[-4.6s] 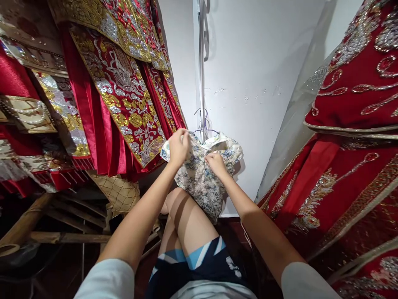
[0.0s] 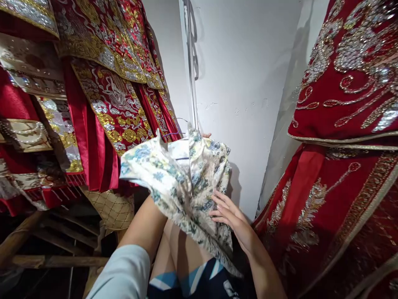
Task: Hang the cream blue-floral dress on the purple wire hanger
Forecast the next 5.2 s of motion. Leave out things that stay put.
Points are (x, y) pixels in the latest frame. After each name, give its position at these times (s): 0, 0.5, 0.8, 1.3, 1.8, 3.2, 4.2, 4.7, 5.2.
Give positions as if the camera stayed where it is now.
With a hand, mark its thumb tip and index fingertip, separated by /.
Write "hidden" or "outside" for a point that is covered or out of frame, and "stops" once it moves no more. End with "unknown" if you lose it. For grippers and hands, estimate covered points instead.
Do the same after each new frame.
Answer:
cream blue-floral dress: hidden (192, 174) (190, 186) (196, 190) (196, 191) (196, 192) (199, 181) (204, 177) (198, 181)
right hand: (219, 203)/(215, 191) (202, 214)/(196, 210) (211, 202)/(212, 205) (199, 211)/(206, 221) (199, 212)/(207, 221) (192, 157)/(195, 161) (196, 192)/(198, 195) (203, 173)/(202, 175) (198, 158)/(198, 172)

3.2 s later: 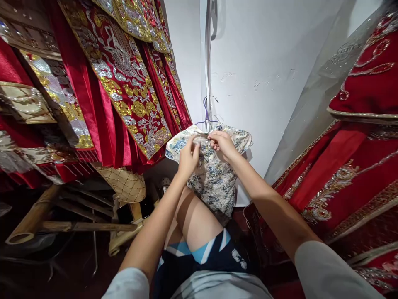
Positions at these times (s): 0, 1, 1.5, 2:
cream blue-floral dress: (210, 170) (210, 160) (220, 155) (213, 159)
left hand: (200, 148)/(201, 142) (187, 156)/(187, 158) (222, 153)/(226, 160) (198, 150)/(201, 141)
right hand: (207, 135)/(210, 139) (206, 171)/(209, 173) (218, 151)/(215, 154) (213, 136)/(213, 150)

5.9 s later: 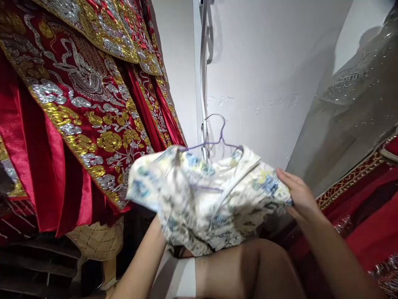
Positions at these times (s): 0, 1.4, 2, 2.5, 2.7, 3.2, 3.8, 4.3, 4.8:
cream blue-floral dress: (208, 203) (201, 204) (207, 198) (216, 202) (214, 199) (199, 198) (223, 196) (216, 229) (210, 278)
right hand: (271, 171)/(268, 178) (210, 246)/(215, 266) (213, 195)/(216, 203) (218, 181)/(218, 192) (215, 183)/(220, 196) (210, 211)/(215, 224) (227, 237)/(233, 258) (222, 243)/(217, 234) unknown

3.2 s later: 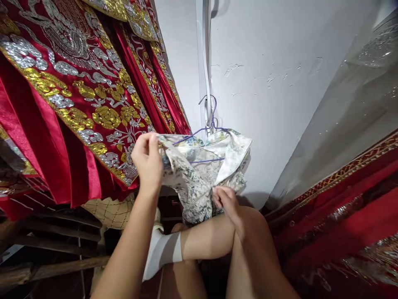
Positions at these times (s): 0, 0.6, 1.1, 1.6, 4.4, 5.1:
cream blue-floral dress: (202, 174) (226, 174) (218, 202) (213, 242) (208, 221) (201, 189)
purple wire hanger: (205, 141) (205, 141) (205, 141) (205, 141) (172, 156) (206, 143)
left hand: (154, 138)/(158, 139) (183, 181)/(184, 183) (217, 190)/(218, 197) (210, 217)/(210, 232) (193, 144)/(193, 143) unknown
right hand: (213, 188)/(217, 199) (229, 209)/(233, 227) (224, 214)/(219, 207) unknown

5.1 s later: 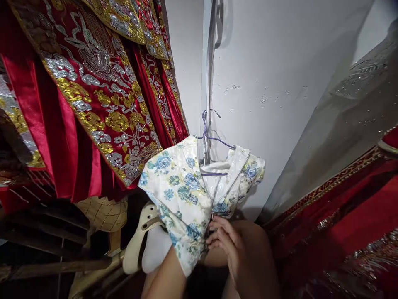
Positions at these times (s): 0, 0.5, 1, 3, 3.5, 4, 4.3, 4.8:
cream blue-floral dress: (196, 195) (192, 191) (199, 184) (226, 210) (213, 229) (193, 206) (200, 202) (197, 207)
right hand: (219, 227)/(212, 219) (210, 216)/(209, 229) (201, 206)/(201, 217) (223, 193)/(214, 201) (210, 218)/(210, 217) (221, 168)/(213, 163) (229, 174)/(227, 177) (231, 186)/(222, 179)

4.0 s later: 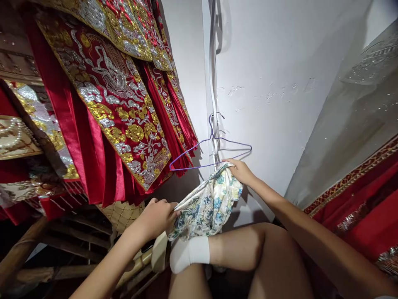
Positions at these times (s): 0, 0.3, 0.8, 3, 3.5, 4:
cream blue-floral dress: (208, 206) (214, 202) (213, 206) (186, 223) (216, 178) (211, 187)
purple wire hanger: (211, 151) (211, 151) (211, 151) hidden (216, 140) (216, 140)
left hand: (188, 215)/(176, 217) (182, 199)/(181, 194) (189, 155)/(191, 157) unknown
right hand: (232, 167)/(224, 163) (241, 173)/(239, 175) (244, 184)/(235, 178) (248, 177)/(245, 190) (263, 146)/(260, 152) (253, 209)/(249, 208)

